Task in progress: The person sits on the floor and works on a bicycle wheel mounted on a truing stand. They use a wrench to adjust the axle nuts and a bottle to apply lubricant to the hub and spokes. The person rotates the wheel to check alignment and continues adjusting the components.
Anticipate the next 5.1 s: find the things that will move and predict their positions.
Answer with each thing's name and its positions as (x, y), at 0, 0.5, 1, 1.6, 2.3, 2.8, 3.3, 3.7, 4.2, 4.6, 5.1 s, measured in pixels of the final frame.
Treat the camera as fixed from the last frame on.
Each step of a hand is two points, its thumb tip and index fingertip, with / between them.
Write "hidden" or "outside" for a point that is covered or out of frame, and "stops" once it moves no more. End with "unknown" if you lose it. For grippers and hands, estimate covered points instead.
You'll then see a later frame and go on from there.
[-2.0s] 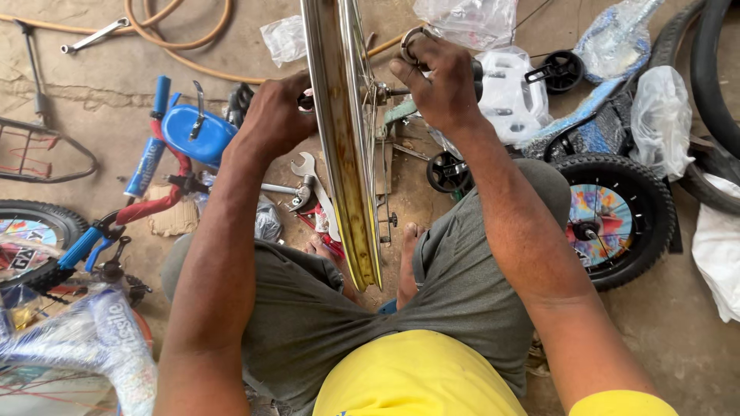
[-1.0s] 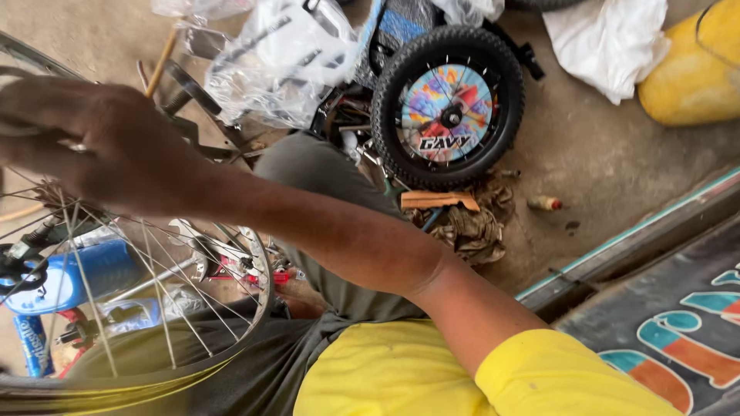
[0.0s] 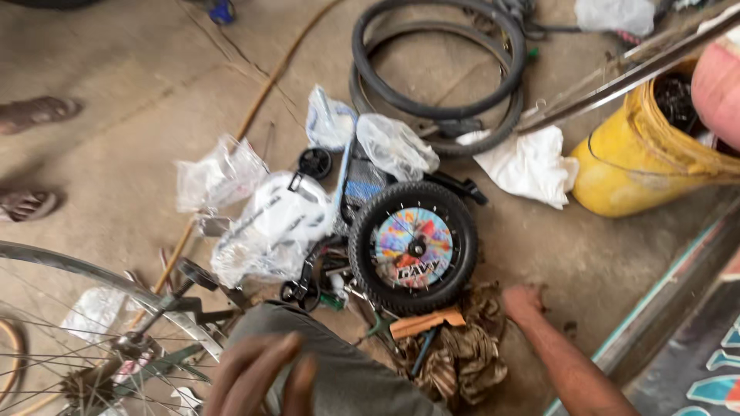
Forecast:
metal spoked bicycle wheel: (92, 376) (92, 376) (169, 306) (190, 303) (222, 276) (217, 280) (219, 282) (220, 278) stops
green metal truing stand: (162, 347) (162, 347) (170, 360) (175, 385) (186, 359) (179, 370) stops
oil bottle with red cap: (509, 292) (496, 274) outside outside outside outside outside outside outside stops
left hand: (301, 337)/(280, 318) (184, 361)/(125, 373) (330, 268)/(297, 268) (283, 396)/(276, 368) (147, 376)/(188, 356) (164, 377)/(195, 359) (167, 367)/(201, 351) (165, 363)/(211, 345) (161, 368)/(212, 350) (169, 360)/(213, 350) (160, 366)/(196, 363)
right hand: (510, 300)/(514, 297) (493, 269)/(497, 272) (248, 308)/(217, 211) outside/(189, 382) (200, 382)/(202, 329) (220, 376)/(225, 325) (231, 368)/(230, 328) (230, 368)/(230, 328) (228, 365)/(226, 327) stops

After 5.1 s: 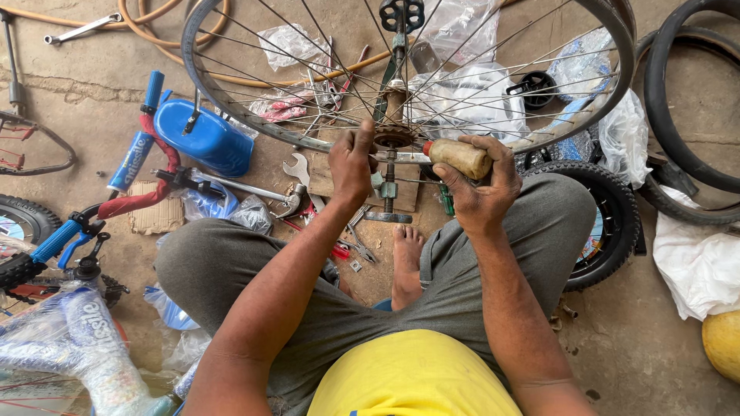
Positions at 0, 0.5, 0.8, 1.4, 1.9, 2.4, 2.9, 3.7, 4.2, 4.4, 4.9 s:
left hand: (365, 124)/(368, 148) (385, 124)/(376, 149) (383, 123)/(377, 149) (363, 127)/(385, 144) (365, 129)/(386, 155) (367, 121)/(386, 149) (368, 126)/(379, 155) (362, 128)/(363, 153) (357, 127)/(367, 144) (374, 129)/(370, 151) (372, 135)/(375, 157)

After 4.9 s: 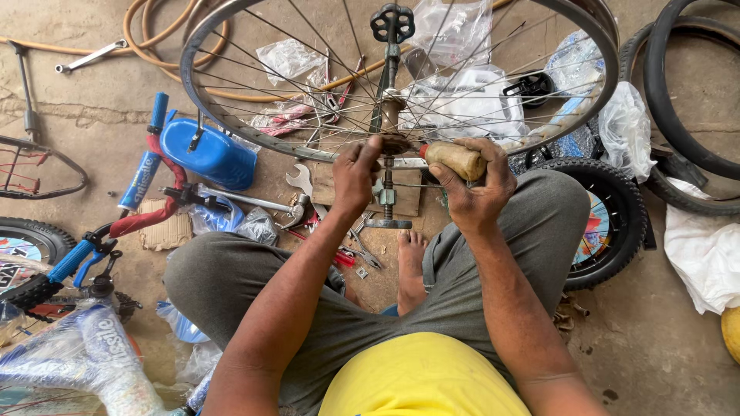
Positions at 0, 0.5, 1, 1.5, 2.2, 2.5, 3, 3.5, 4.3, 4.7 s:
left hand: (370, 143)/(375, 165) (371, 143)/(378, 161) (367, 147)/(373, 162) (356, 151)/(380, 169) (349, 151)/(368, 171) (358, 151)/(382, 171) (370, 154)/(371, 171) (357, 155)/(373, 177) (352, 151)/(370, 171) (362, 147)/(373, 168)
right hand: (434, 166)/(464, 144) (432, 168)/(462, 146) (451, 160)/(484, 136) (445, 157)/(477, 129) stops

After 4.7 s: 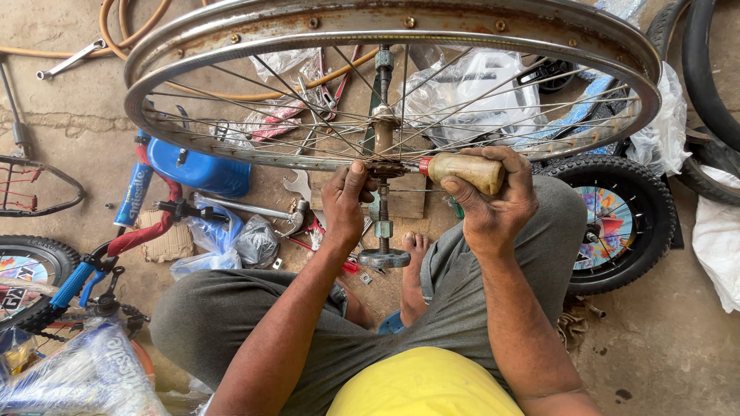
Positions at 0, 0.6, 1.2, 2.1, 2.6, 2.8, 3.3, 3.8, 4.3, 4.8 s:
left hand: (356, 164)/(370, 181) (351, 166)/(377, 186) (360, 167)/(376, 187) (363, 164)/(375, 186) (363, 164)/(375, 188) (361, 164)/(376, 187) (360, 170)/(367, 194) (344, 172)/(370, 192) (353, 166)/(371, 182) (360, 206)/(362, 207)
right hand: (447, 183)/(483, 153) (450, 179)/(484, 153) (444, 182)/(478, 154) (443, 181)/(479, 152) (438, 180)/(472, 152) (442, 182)/(476, 154) (446, 181)/(479, 154) (449, 180)/(483, 154) (448, 178)/(482, 153) (464, 178)/(504, 152)

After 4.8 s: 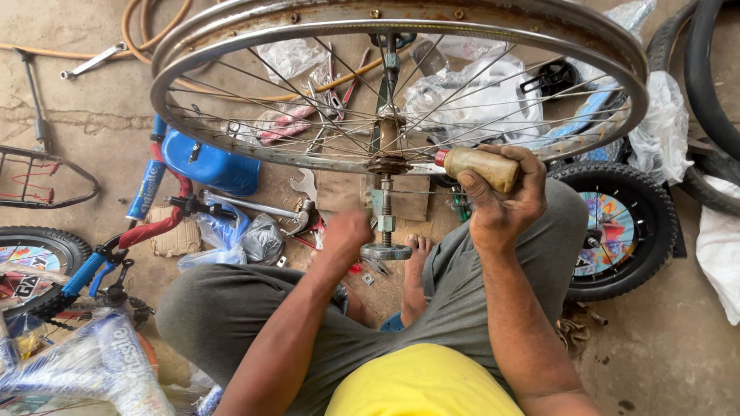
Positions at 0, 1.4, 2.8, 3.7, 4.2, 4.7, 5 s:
oil bottle with red cap: (479, 169) (474, 171) (475, 168) (464, 169) stops
left hand: (365, 206)/(366, 206) (360, 194)/(363, 169) (362, 186)/(360, 159) (360, 187)/(362, 171) (361, 183)/(364, 167) (355, 176)/(350, 156) (367, 185)/(360, 154)
right hand: (465, 175)/(504, 151) (463, 177)/(501, 152) (466, 173)/(501, 150) (452, 174)/(488, 151) (447, 175)/(484, 151) stops

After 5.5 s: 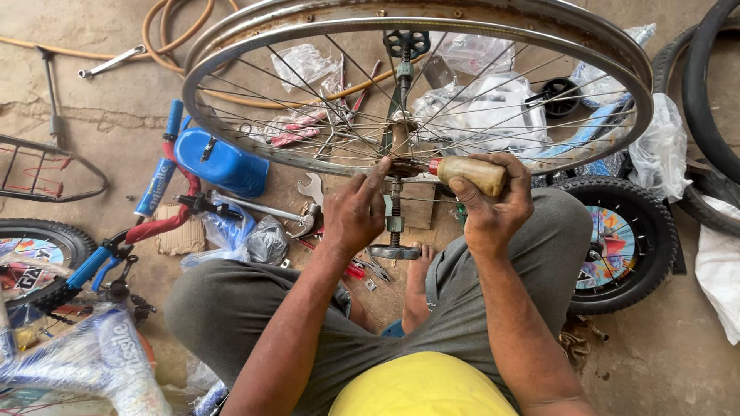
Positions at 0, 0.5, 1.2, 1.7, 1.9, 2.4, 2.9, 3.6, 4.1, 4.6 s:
left hand: (376, 189)/(384, 154) (373, 193)/(378, 156) (378, 193)/(371, 159) (386, 198)/(379, 170) (387, 195)/(385, 172) (381, 193)/(386, 177) (372, 175)/(376, 166) (379, 161)/(384, 186) (370, 160)/(392, 180) (380, 160)/(386, 189)

